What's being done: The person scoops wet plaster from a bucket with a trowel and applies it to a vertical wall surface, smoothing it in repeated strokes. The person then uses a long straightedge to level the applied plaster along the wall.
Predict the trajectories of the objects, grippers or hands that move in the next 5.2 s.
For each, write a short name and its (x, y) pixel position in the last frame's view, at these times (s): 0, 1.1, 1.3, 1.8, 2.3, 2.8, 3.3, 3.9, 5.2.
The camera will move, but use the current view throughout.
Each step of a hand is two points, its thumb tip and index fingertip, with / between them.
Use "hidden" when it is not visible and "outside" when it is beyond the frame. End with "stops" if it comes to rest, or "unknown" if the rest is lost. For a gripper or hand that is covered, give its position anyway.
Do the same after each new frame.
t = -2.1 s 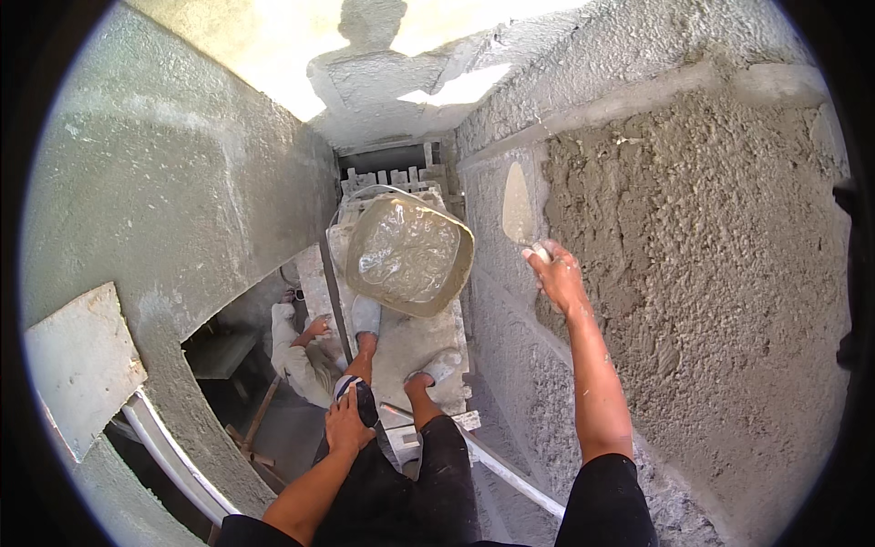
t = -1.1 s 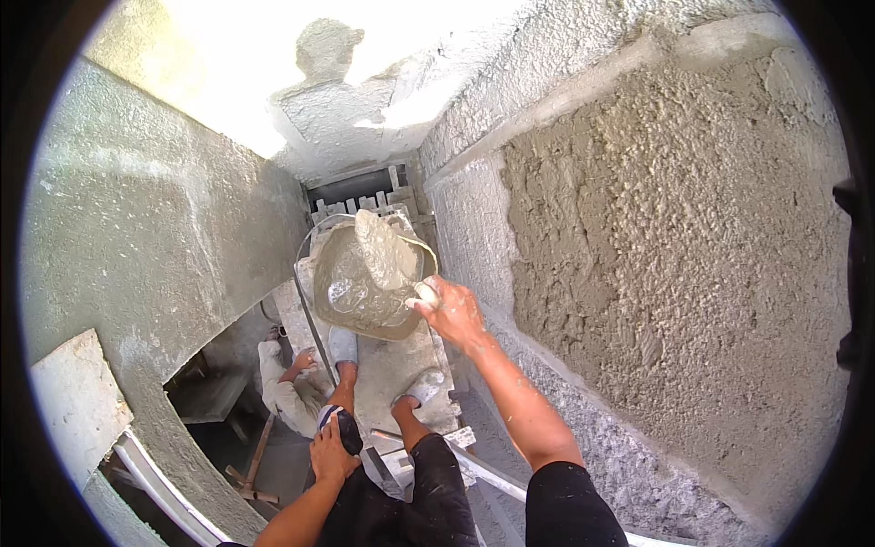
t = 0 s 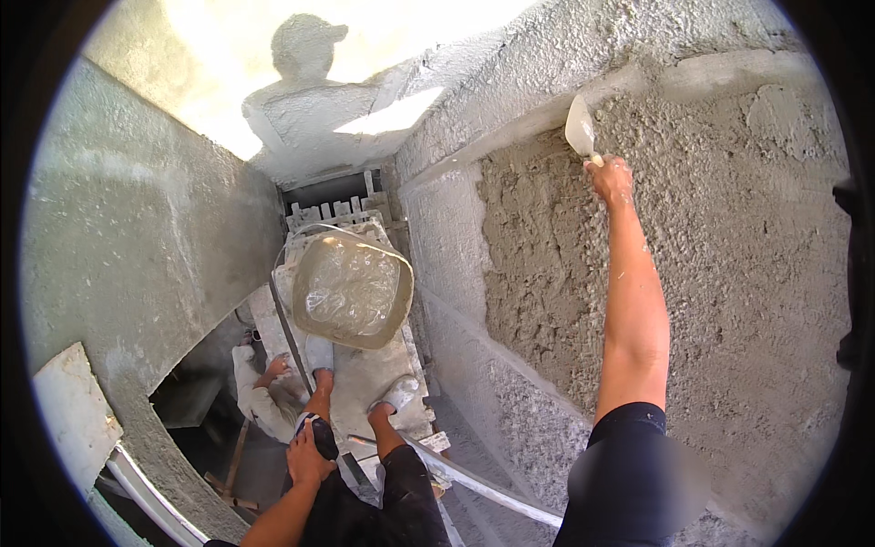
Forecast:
pointed metal trowel: (582, 137) (651, 304) (806, 221) (390, 340) (341, 294) (366, 283) (360, 286) (360, 289) (381, 327)
left hand: (333, 466)/(304, 422) (315, 452)/(284, 424) (303, 457)/(272, 431) (350, 480)/(323, 441) (344, 474)/(314, 440) (344, 475)/(314, 439) (345, 475)/(315, 439) (344, 473)/(315, 436) (359, 474)/(330, 438)
right hand: (586, 161)/(600, 163) (701, 364)/(680, 342) (802, 248)/(787, 250) (405, 364)/(419, 353) (340, 307)/(348, 302) (368, 309)/(372, 308) (363, 302)/(367, 301) (367, 306)/(368, 302) (396, 362)/(408, 352)

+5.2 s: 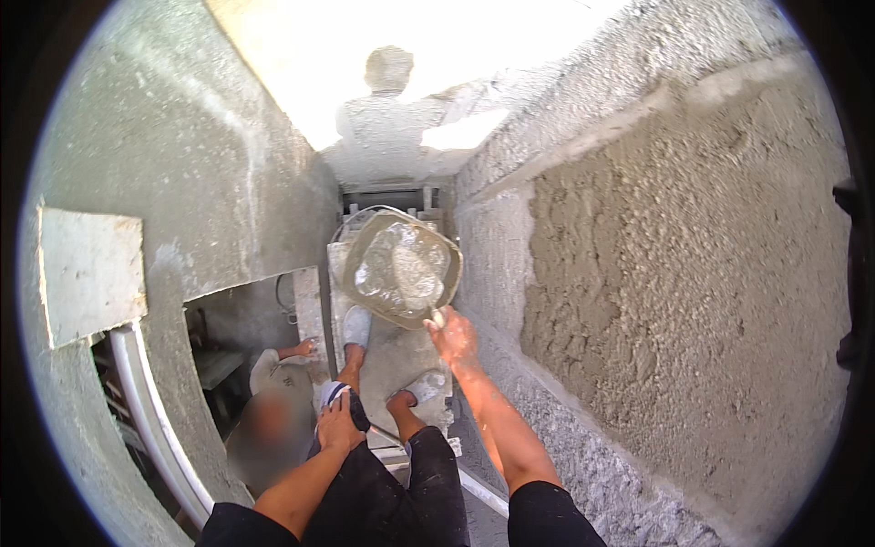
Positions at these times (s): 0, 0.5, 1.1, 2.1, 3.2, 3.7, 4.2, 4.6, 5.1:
pointed metal trowel: (421, 287) (425, 304) (428, 301) (422, 306) (429, 310) (421, 307) (454, 227) (730, 144) (653, 215)
left hand: (362, 436)/(344, 392) (365, 443)/(351, 406) (369, 441)/(354, 401) (382, 438)/(363, 403) (391, 439)/(373, 409) (340, 429)/(315, 406) (295, 423)/(272, 396) (266, 413)/(246, 389) (262, 372)/(255, 355)
right hand: (428, 322)/(441, 316) (436, 338)/(445, 328) (437, 340)/(450, 330) (429, 343)/(444, 332) (437, 349)/(453, 337) (444, 354)/(456, 341) (492, 287)/(505, 266) (732, 172)/(726, 179) (655, 257)/(659, 262)

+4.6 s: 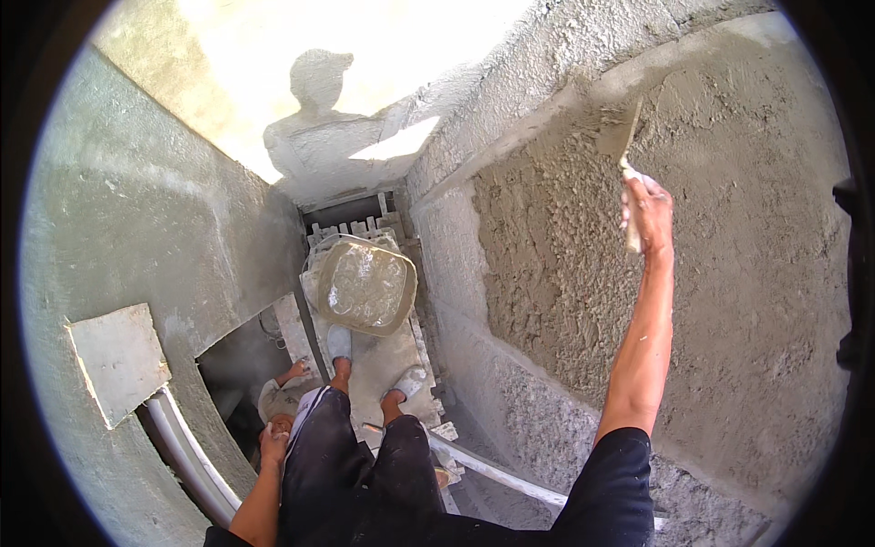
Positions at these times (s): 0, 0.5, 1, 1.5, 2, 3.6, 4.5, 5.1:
pointed metal trowel: (626, 150) (559, 224) (588, 153) (678, 171) (545, 156) (663, 196) (360, 310) (374, 272)
left hand: (286, 433)/(265, 417) (276, 400)/(268, 387) (276, 443)/(271, 436) (282, 388)/(277, 379) (289, 451)/(283, 445) (256, 399)/(256, 389) (350, 430)/(331, 404) (363, 429)/(346, 404)
right hand: (629, 177)/(624, 182) (564, 260)/(571, 261) (592, 181)/(605, 179) (681, 218)/(693, 209) (557, 180)/(556, 183) (668, 253)/(680, 242) (367, 329)/(379, 319) (373, 287)/(382, 285)

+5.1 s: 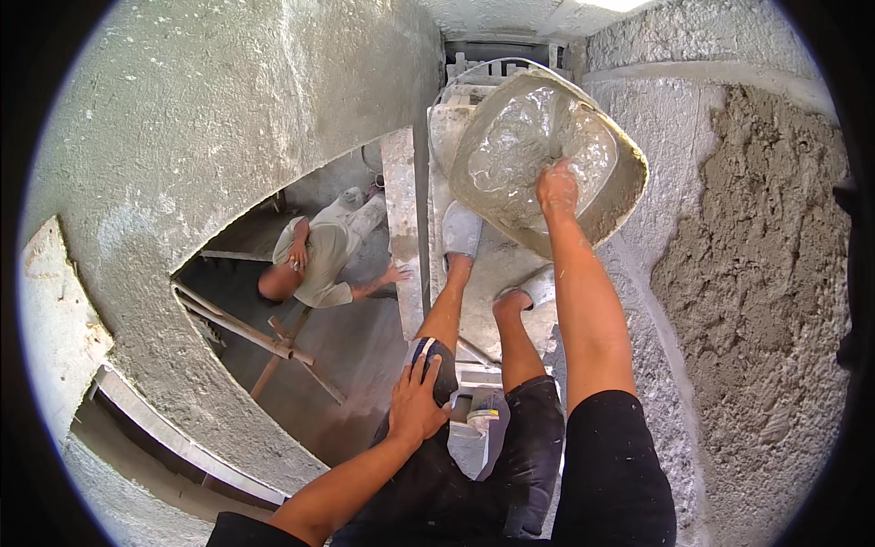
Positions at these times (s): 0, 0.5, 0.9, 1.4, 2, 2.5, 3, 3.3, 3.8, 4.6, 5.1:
pointed metal trowel: (552, 148) (532, 159) (555, 139) (544, 153) (534, 181) (749, 336) hidden hidden hidden hidden hidden
left hand: (448, 406)/(435, 359) (450, 409)/(438, 363) (450, 406)/(438, 357) (448, 405)/(435, 357) (447, 400)/(433, 351) (427, 388)/(406, 354) (366, 394)/(344, 364) (402, 393)/(383, 360) (337, 402)/(328, 386) (349, 359)/(343, 340) (425, 422)/(403, 372)
right hand: (543, 172)/(556, 172) (544, 186)/(553, 180) (547, 181)/(558, 175) (547, 171)/(559, 173) (542, 219)/(558, 214) (692, 437)/(733, 400) unknown

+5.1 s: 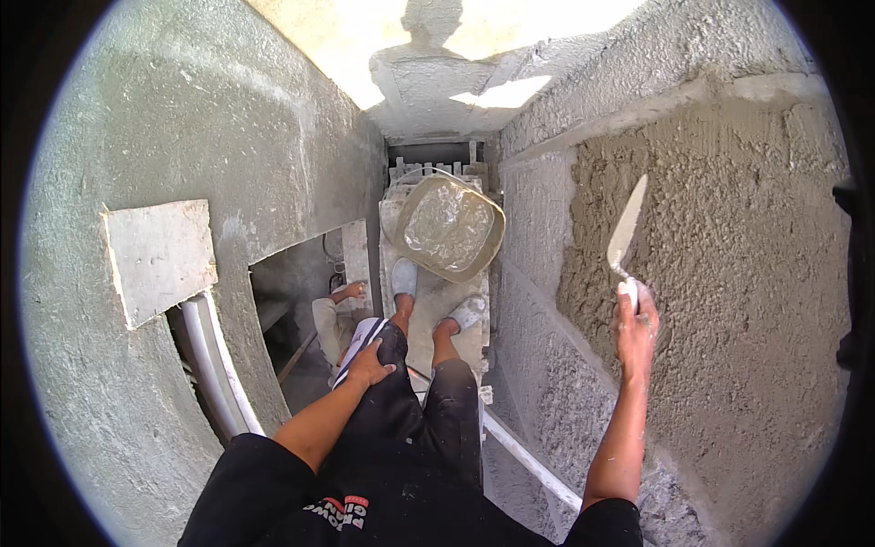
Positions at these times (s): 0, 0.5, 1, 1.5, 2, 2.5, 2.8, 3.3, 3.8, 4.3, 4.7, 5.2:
pointed metal trowel: (622, 243) (461, 201) (440, 220) (457, 233) (787, 236) (466, 247) (456, 217) (452, 223) (608, 300) (536, 268) (456, 214) (445, 218)
left hand: (394, 366)/(377, 337) (399, 362)/(385, 330) (398, 361)/(385, 328) (400, 354)/(384, 326) (375, 350)/(358, 331) (399, 367)/(387, 332) (394, 364)/(382, 327) (401, 366)/(388, 329) (380, 360)/(364, 334) (405, 373)/(389, 337) (397, 360)/(384, 325) (397, 362)/(384, 327)
right hand: (621, 291)/(629, 286) (454, 224)/(459, 225) (435, 234)/(443, 234) (474, 269)/(486, 260) (767, 272)/(759, 272) (477, 267)/(488, 261) (447, 226)/(456, 227) (457, 258)/(470, 249) (637, 339)/(630, 332) (541, 300)/(551, 296) (448, 229)/(457, 228) (446, 248)/(456, 243)

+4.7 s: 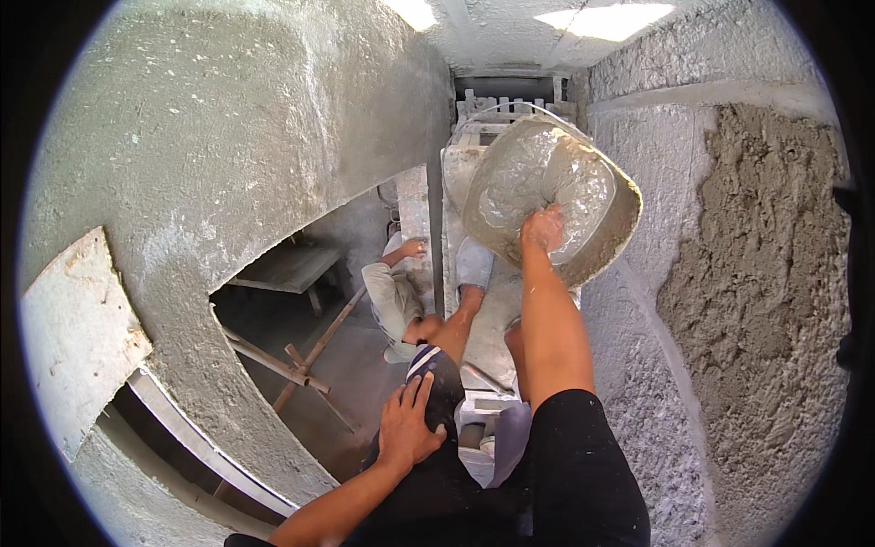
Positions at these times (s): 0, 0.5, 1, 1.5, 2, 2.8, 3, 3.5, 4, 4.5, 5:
pointed metal trowel: (550, 191) (549, 218) hidden (742, 410) (558, 182) (602, 331) (625, 486) hidden (551, 269) (528, 193) (524, 189)
left hand: (442, 429)/(428, 377) (442, 428)/(428, 378) (434, 429)/(413, 391) (451, 438)/(440, 383) (437, 425)/(432, 374) (433, 408)/(433, 359) (430, 409)/(417, 368) (443, 449)/(422, 406) (443, 439)/(443, 390) (441, 428)/(440, 379) (442, 432)/(441, 385)
right hand: (537, 212)/(549, 212) (546, 273)/(560, 261) unknown

